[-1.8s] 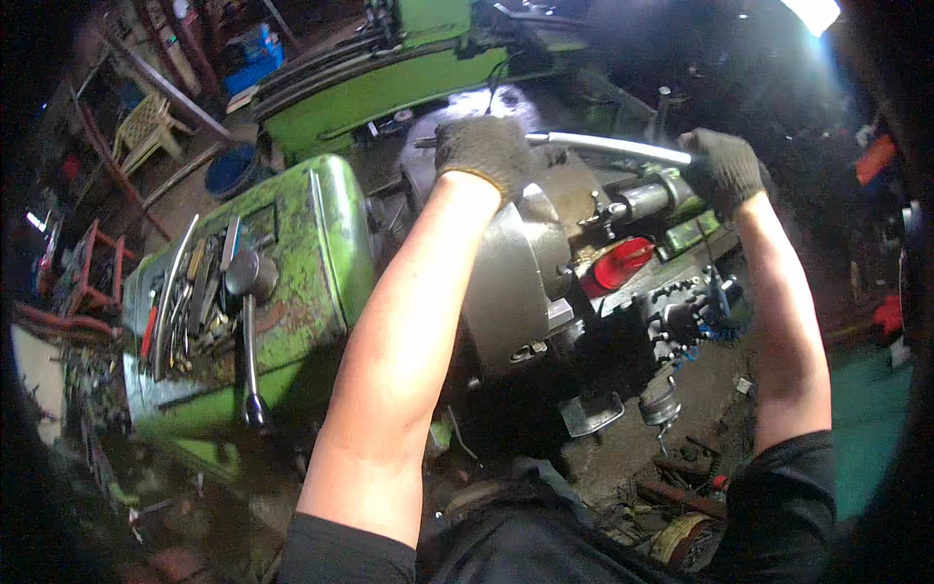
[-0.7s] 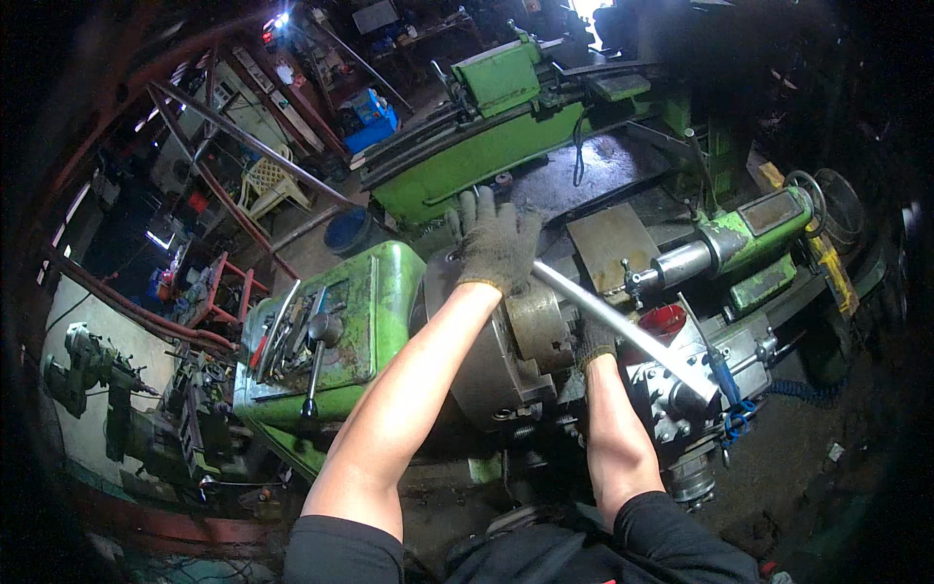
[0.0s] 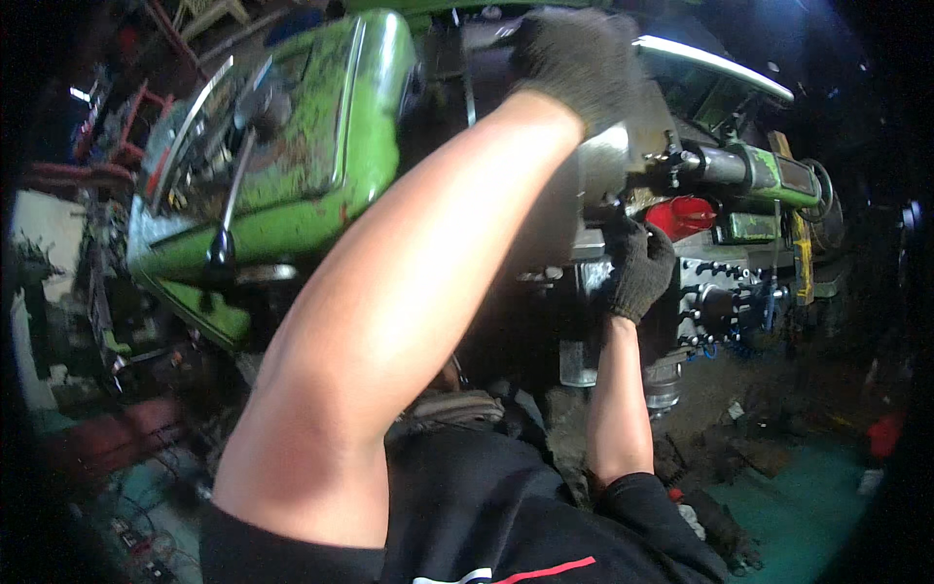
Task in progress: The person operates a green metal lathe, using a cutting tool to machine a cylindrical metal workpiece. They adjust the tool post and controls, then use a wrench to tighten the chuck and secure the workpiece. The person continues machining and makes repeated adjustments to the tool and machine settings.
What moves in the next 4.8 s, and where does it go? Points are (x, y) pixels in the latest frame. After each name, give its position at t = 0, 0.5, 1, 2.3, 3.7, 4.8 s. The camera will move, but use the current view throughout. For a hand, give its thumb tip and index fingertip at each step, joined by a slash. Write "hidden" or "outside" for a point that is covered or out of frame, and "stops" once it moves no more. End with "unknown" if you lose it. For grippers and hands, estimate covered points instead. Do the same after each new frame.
chuck key with long steel pipe handle: (674, 48) (705, 66) (690, 61) (670, 55) (653, 36) (699, 57)
small cylindrical metal workpiece: (613, 209) (607, 270) (619, 230) (588, 303) (583, 272) hidden
left hand: (636, 69)/(602, 39) (605, 54)/(581, 51) (620, 58)/(590, 40) (589, 55)/(561, 38) (577, 44)/(543, 29) (605, 56)/(582, 40)
right hand: (635, 226)/(640, 224) (612, 265)/(617, 254) (606, 264)/(615, 251) (572, 313)/(580, 294) (567, 284)/(574, 267) (684, 439)/(681, 441)

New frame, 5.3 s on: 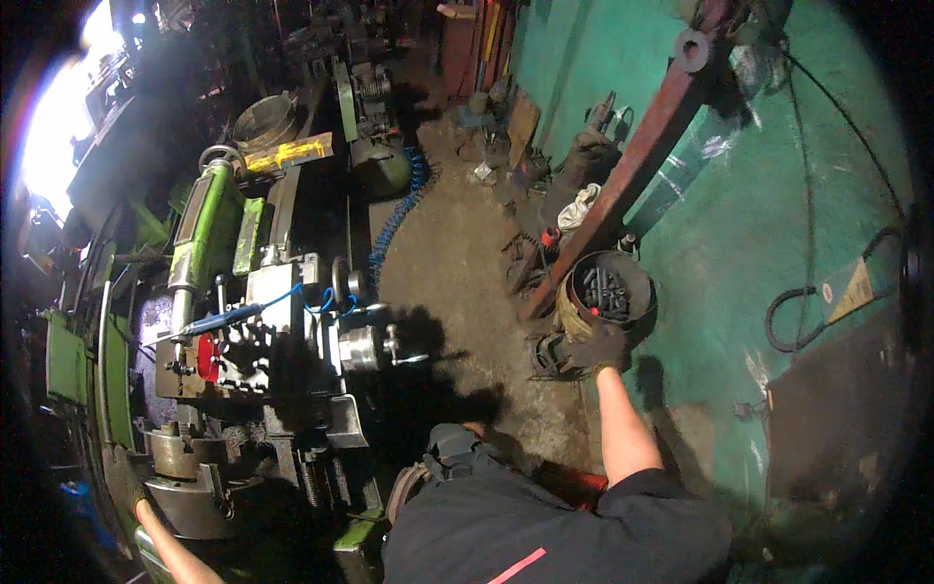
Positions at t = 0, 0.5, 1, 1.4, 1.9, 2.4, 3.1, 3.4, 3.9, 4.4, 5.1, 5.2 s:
chuck key with long steel pipe handle: (102, 358) (76, 415) (86, 432) (86, 431) (119, 390) stops
small cylindrical metal workpiece: hidden hidden hidden hidden hidden (271, 432) (247, 449) (239, 463) (251, 460) (242, 447) stops
left hand: (120, 447)/(110, 445) (114, 493)/(108, 499) (122, 492)/(116, 496) (126, 495)/(120, 495) (129, 465)/(125, 469) (131, 445)/(129, 447) (127, 447)/(127, 454) (130, 459)/(129, 468) stops
right hand: (589, 321)/(589, 326) (577, 281)/(587, 284) (619, 268)/(623, 260) (615, 280)/(614, 273) (426, 389)/(417, 377) (279, 426)/(260, 419) (256, 456)/(231, 436) (250, 478)/(210, 441) (254, 453)/(247, 453) (245, 443)/(242, 448) (241, 432)/(236, 439) (238, 432)/(232, 442)

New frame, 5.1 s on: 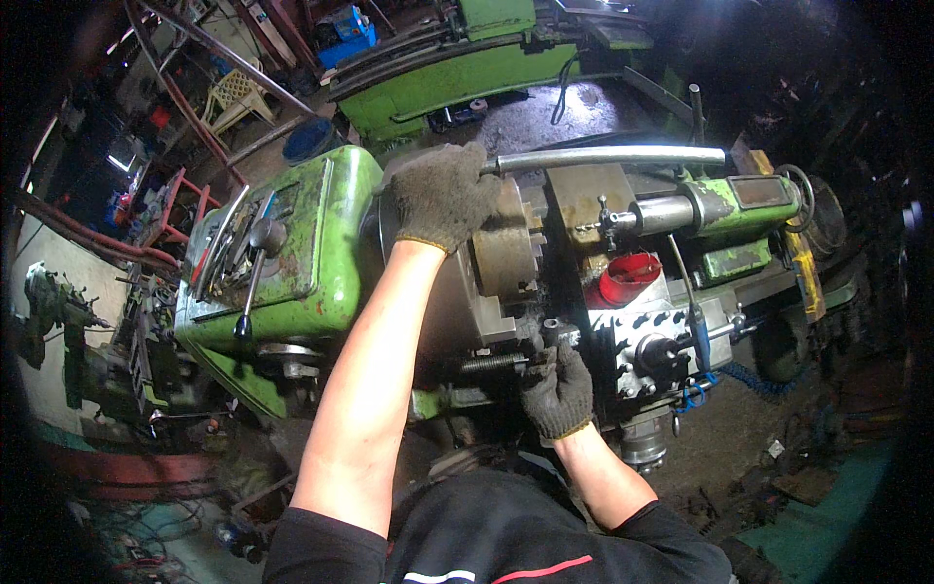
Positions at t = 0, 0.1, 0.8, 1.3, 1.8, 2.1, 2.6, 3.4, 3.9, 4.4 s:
chuck key with long steel pipe handle: (566, 156) (570, 156) (578, 206) (571, 196) (556, 145) (545, 128) (542, 125) (409, 258) (532, 132) (538, 146)
large round lathe chuck: (474, 270) (474, 270) (460, 251) stops
small cylindrical metal workpiece: (552, 331) (548, 333) (566, 260) (551, 243) (543, 241) (548, 238) (546, 238) (541, 234) hidden hidden
left hand: (485, 176)/(470, 171) (484, 174)/(469, 170) (500, 225)/(482, 210) (501, 220)/(484, 199) (491, 169)/(467, 167) (482, 154)/(464, 152) (486, 150)/(465, 153) (520, 137)/(507, 79) (508, 202)/(484, 156) (510, 176)/(481, 174)
right hand: (565, 340)/(557, 337) (564, 334)/(551, 327) (558, 256)/(563, 248) (555, 238)/(565, 224) (554, 240)/(562, 225) (554, 234)/(559, 222) (548, 240)/(552, 227) (551, 247)/(560, 233) (602, 224)/(607, 209) (589, 117)/(631, 121)

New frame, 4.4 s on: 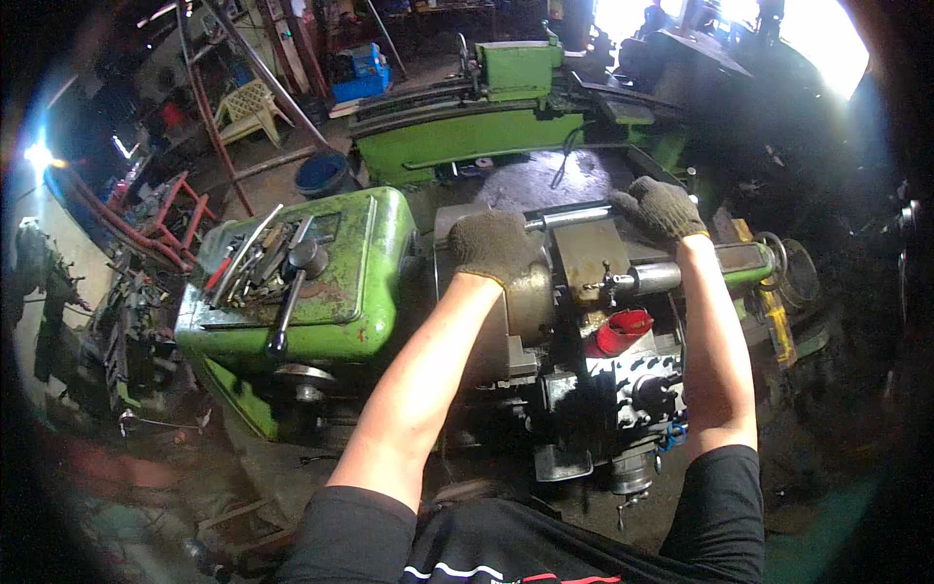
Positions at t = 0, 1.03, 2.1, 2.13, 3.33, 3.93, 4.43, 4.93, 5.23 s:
chuck key with long steel pipe handle: (566, 216) (539, 200) (509, 195) (508, 196) (488, 201) (490, 203) (498, 197) (549, 200) (554, 221)
left hand: (542, 239)/(514, 234) (527, 241)/(522, 242) (516, 242)/(515, 235) (515, 241)/(514, 235) (548, 212)/(528, 216) (556, 205)/(526, 214) (549, 229)/(528, 215) (520, 231)/(498, 224) (529, 236)/(494, 220)
right hand: (611, 196)/(640, 200) (573, 144)/(576, 141) (554, 293)/(555, 290) (554, 293)/(555, 290) (557, 287)/(554, 279) (554, 288)/(555, 280) (559, 286)/(558, 280) (574, 154)/(590, 143) (616, 241)/(645, 233)

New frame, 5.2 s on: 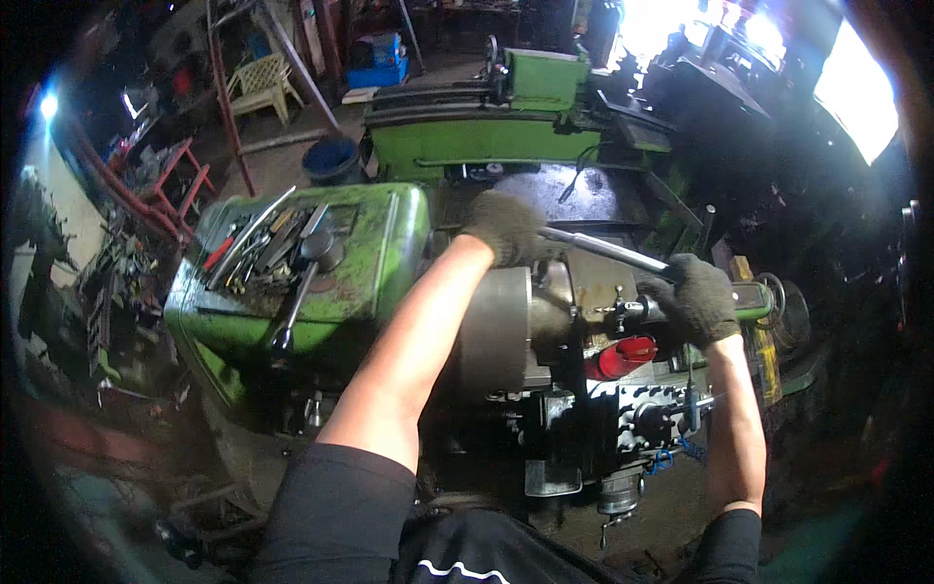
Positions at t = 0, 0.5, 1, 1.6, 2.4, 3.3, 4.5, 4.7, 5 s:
chuck key with long steel pipe handle: (591, 245) (626, 265) (616, 273) (609, 264) (627, 280) (606, 278) (591, 231) (593, 228) (580, 220)
left hand: (564, 257)/(529, 234) (580, 258)/(564, 246) (569, 257)/(559, 245) (556, 252)/(549, 247) (582, 262)/(576, 248) (569, 260)/(566, 253) (567, 257)/(555, 250) (571, 260)/(550, 252) (538, 249)/(515, 249)
right hand: (649, 275)/(675, 271) (684, 306)/(713, 316) (675, 338)/(704, 344) (676, 318)/(688, 302) (681, 345)/(716, 350) (651, 352)/(665, 341) (582, 235)/(605, 233) (625, 224)/(633, 207) (648, 202)/(660, 186)

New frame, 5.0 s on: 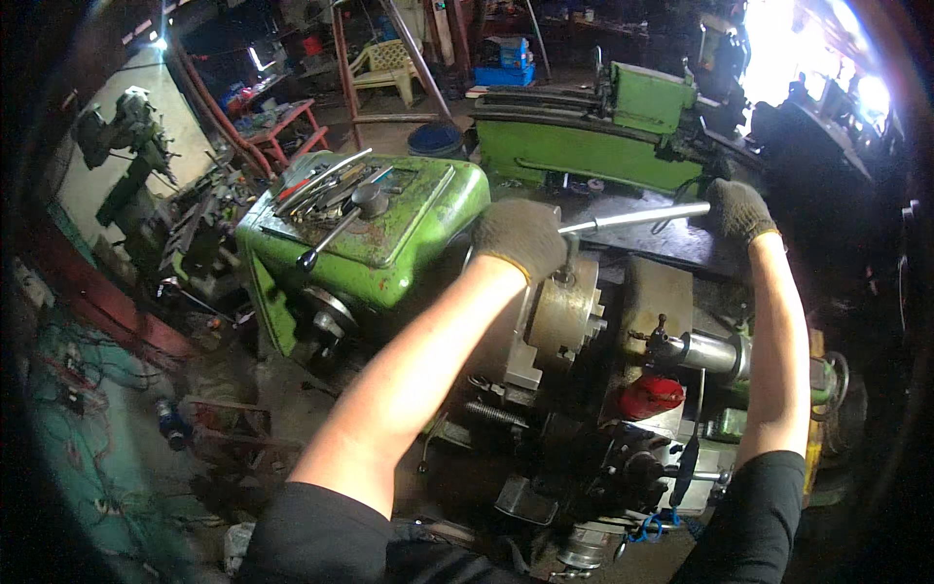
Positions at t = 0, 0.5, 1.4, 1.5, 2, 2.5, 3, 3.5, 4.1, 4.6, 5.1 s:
chuck key with long steel pipe handle: (616, 220) (611, 209) (574, 137) (457, 190) (315, 426) (334, 411) (355, 412) (346, 406) (344, 405) (342, 405) (329, 411)
left hand: (557, 237)/(538, 235) (537, 226)/(524, 216) (525, 201)/(526, 199) (459, 252)/(467, 247) (354, 447)/(355, 433) (370, 421)/(370, 421) (393, 425)/(391, 416) (371, 397)/(367, 396) (359, 380)/(356, 379) (366, 396)/(376, 396) (342, 400)/(352, 392)
right hand: (701, 217)/(717, 201) (681, 221)/(709, 202) (721, 403)/(740, 395) (729, 401)/(748, 396) (747, 393)/(761, 396) (746, 398)/(763, 398) (743, 407)/(758, 415) (742, 406)/(752, 415) (754, 402)/(760, 412) (753, 403)/(759, 416) (747, 402)/(753, 414)

